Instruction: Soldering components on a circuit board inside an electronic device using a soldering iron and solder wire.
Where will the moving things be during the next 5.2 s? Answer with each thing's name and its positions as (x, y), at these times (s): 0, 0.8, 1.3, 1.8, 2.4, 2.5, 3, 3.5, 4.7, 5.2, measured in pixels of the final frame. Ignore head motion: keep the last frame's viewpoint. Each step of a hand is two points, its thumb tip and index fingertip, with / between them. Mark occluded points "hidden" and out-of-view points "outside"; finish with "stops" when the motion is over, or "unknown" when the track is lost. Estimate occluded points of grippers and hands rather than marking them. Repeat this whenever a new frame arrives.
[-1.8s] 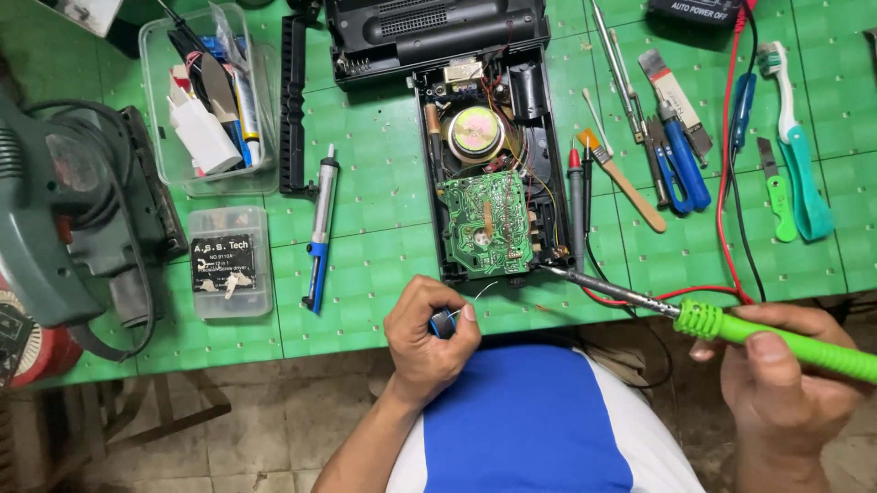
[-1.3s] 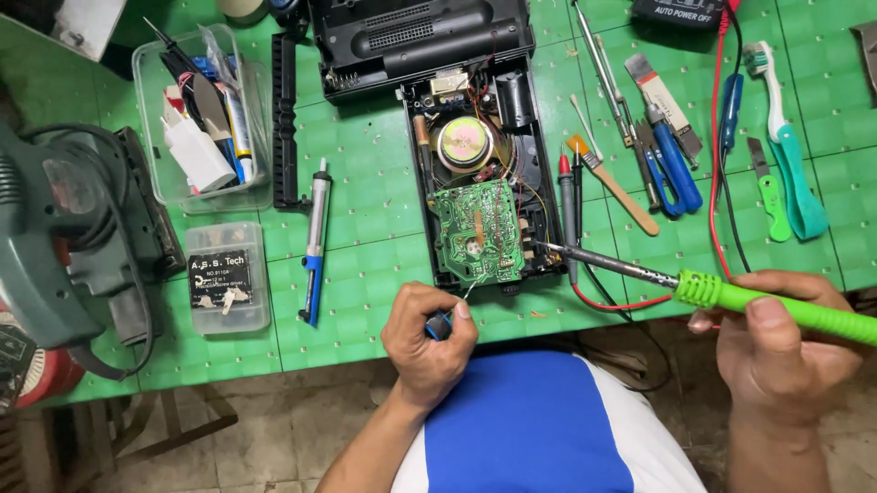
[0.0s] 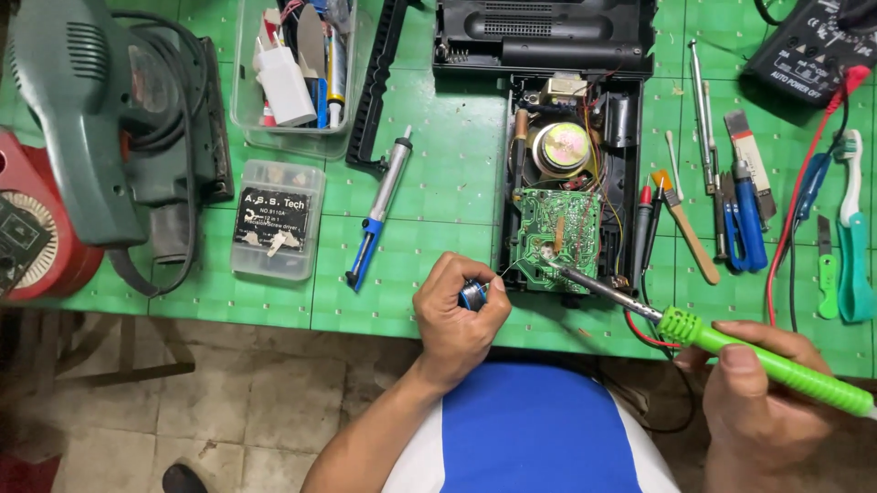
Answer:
green soldering iron: (706, 337) (693, 333) (692, 332) (691, 331) (688, 335) (687, 335) (684, 337) (705, 334) (692, 326) (690, 326)
blue spool of solder wire: (473, 294) (474, 294) (474, 294) (475, 293) (476, 292) (475, 293) (476, 292) (473, 291) (477, 277) (477, 277)
left hand: (494, 277)/(492, 285) (495, 276)/(493, 283) (496, 274)/(494, 281) (497, 275)/(495, 282) (497, 275)/(494, 282) (496, 274)/(494, 282) (496, 274)/(494, 281) (498, 272)/(495, 278) (502, 262)/(497, 270) (502, 262)/(498, 268)
right hand: (731, 347)/(729, 330) (718, 343)/(718, 326) (716, 341)/(717, 324) (717, 341)/(716, 324) (707, 346)/(710, 326) (707, 348)/(710, 327) (703, 348)/(704, 330) (724, 346)/(730, 328) (715, 336)/(715, 319) (714, 333)/(712, 316)

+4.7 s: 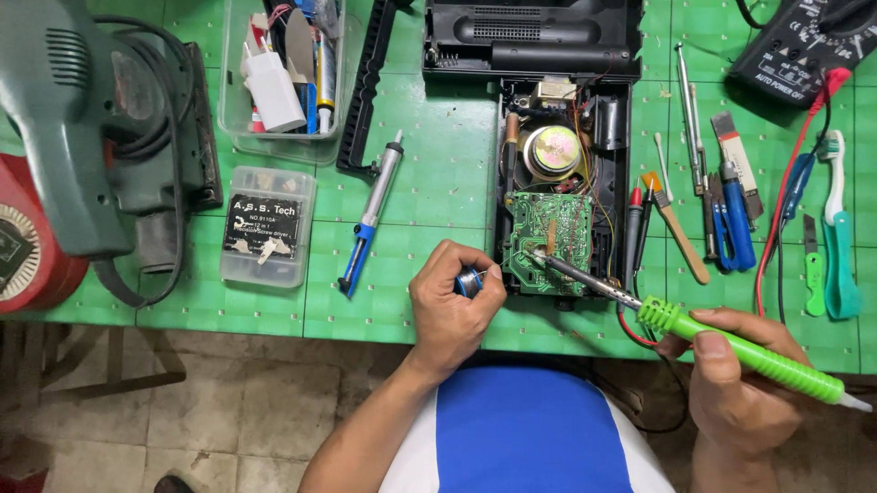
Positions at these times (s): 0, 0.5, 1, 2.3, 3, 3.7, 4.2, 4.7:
right hand: (706, 335)/(705, 318) (704, 333)/(702, 316) (703, 333)/(704, 316) (694, 339)/(699, 322) (717, 342)/(721, 326) (712, 342)/(713, 326) stops

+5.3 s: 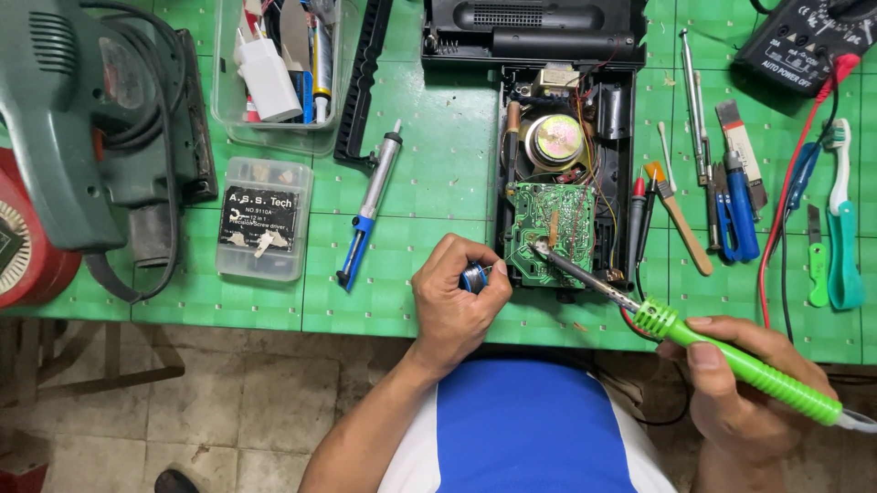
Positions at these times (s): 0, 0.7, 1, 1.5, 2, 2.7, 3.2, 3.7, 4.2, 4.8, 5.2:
green soldering iron: (680, 334) (674, 338) (670, 341) (678, 343) (670, 340) (673, 340) (682, 344) (679, 340) (676, 340) (770, 334) (799, 332)
right hand: (701, 339)/(702, 322) (689, 347)/(695, 329) (685, 351)/(689, 333) (694, 351)/(700, 333) (688, 348)/(693, 329) (692, 352)/(694, 329) (699, 352)/(702, 331) (696, 348)/(699, 329) (693, 350)/(697, 330) (797, 367)/(793, 326) (831, 348)/(820, 330)

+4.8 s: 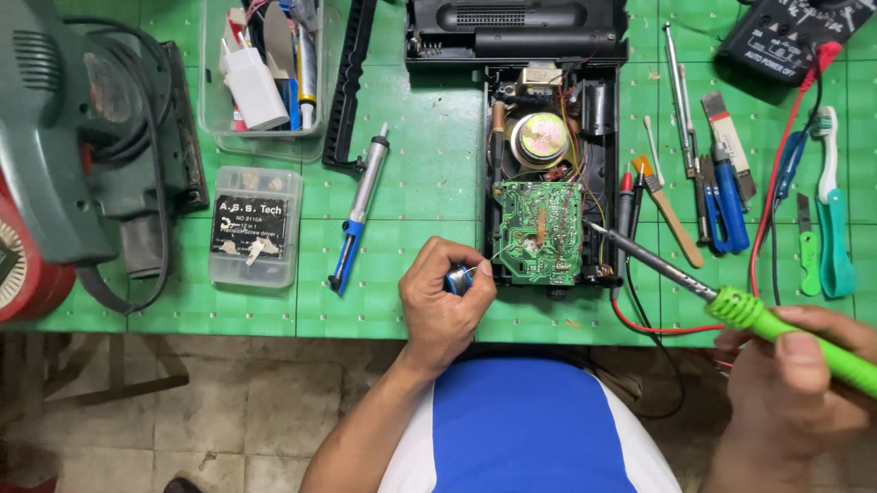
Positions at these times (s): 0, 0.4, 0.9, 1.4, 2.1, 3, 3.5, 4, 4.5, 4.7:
green soldering iron: (765, 325) (792, 322) (774, 321) (748, 329) (748, 318) (763, 308) (766, 309) (763, 314) (770, 312) (775, 303)
blue spool of solder wire: (459, 279) (465, 282) (501, 302) (517, 297) (487, 279) (490, 271) (499, 273) (517, 273) (488, 268) (477, 259)
left hand: (484, 261)/(481, 268) (493, 261)/(489, 266) (527, 280)/(520, 281) (542, 277)/(538, 282) (520, 267)/(507, 266) (516, 257)/(512, 257) (526, 258)/(521, 256) (544, 257)/(540, 255) (520, 251)/(515, 251) (509, 243)/(502, 244)
right hand: (792, 357)/(787, 316) (824, 337)/(814, 319) (813, 332)/(800, 319) (782, 338)/(776, 324) (779, 327)/(773, 311) (793, 322)/(791, 303) (797, 319)/(792, 305) (795, 323)/(788, 309) (803, 322)/(798, 308) (808, 315)/(802, 298)

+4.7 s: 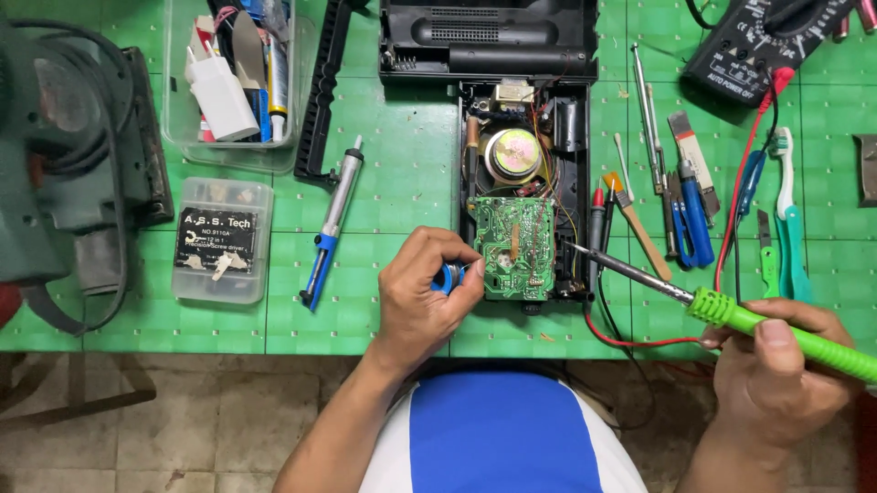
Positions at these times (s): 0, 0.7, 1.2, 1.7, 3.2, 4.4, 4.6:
green soldering iron: (736, 316) (739, 294) (733, 295) (732, 257) (731, 150) (696, 159) (696, 159)
blue spool of solder wire: (448, 277) (447, 261) (436, 264) (453, 245) (462, 228) stops
left hand: (480, 260)/(473, 261) (474, 244)/(470, 245) (465, 242)/(462, 242) (480, 225)/(477, 224) (490, 216)/(488, 216) stops
right hand: (766, 328)/(761, 311) (770, 303)/(760, 291) (764, 304)/(755, 292) (769, 262)/(757, 254) (771, 140)/(747, 138) (724, 145)/(706, 139) (722, 146)/(705, 140)

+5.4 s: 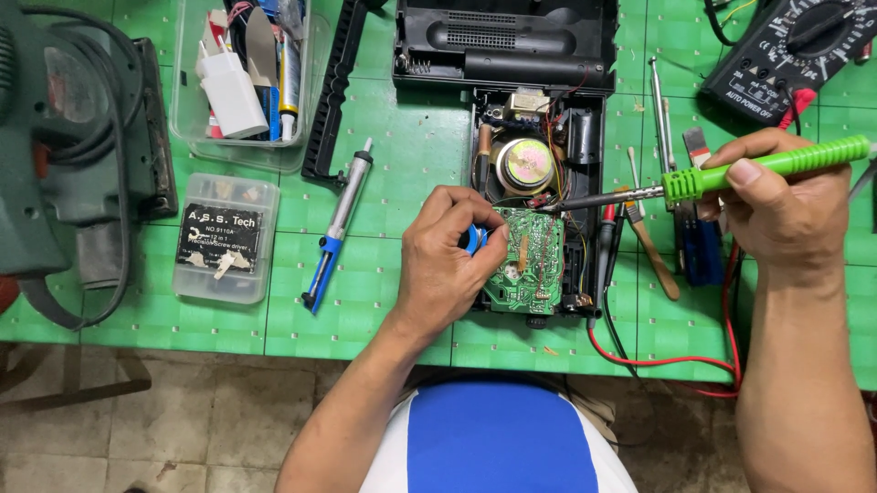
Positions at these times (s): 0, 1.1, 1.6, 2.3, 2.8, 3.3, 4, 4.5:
green soldering iron: (704, 179) (705, 179) (703, 180) (703, 181) (714, 180) (732, 178) (726, 178) (699, 182)
blue spool of solder wire: (476, 238) (476, 238) (477, 240) (476, 239) (453, 240) (426, 269) (436, 277) (446, 258)
left hand: (501, 228)/(499, 228) (501, 227)/(499, 228) (501, 228)/(499, 228) (501, 228)/(499, 227) (481, 224)/(478, 224) (453, 249)/(447, 256) (458, 262)/(451, 266) (471, 238)/(469, 239)
right hand: (733, 168)/(716, 160) (734, 169)/(717, 160) (733, 170)/(717, 160) (734, 170)/(716, 160) (748, 170)/(728, 161) (768, 166)/(746, 161) (759, 167)/(739, 161) (731, 173)/(710, 163)

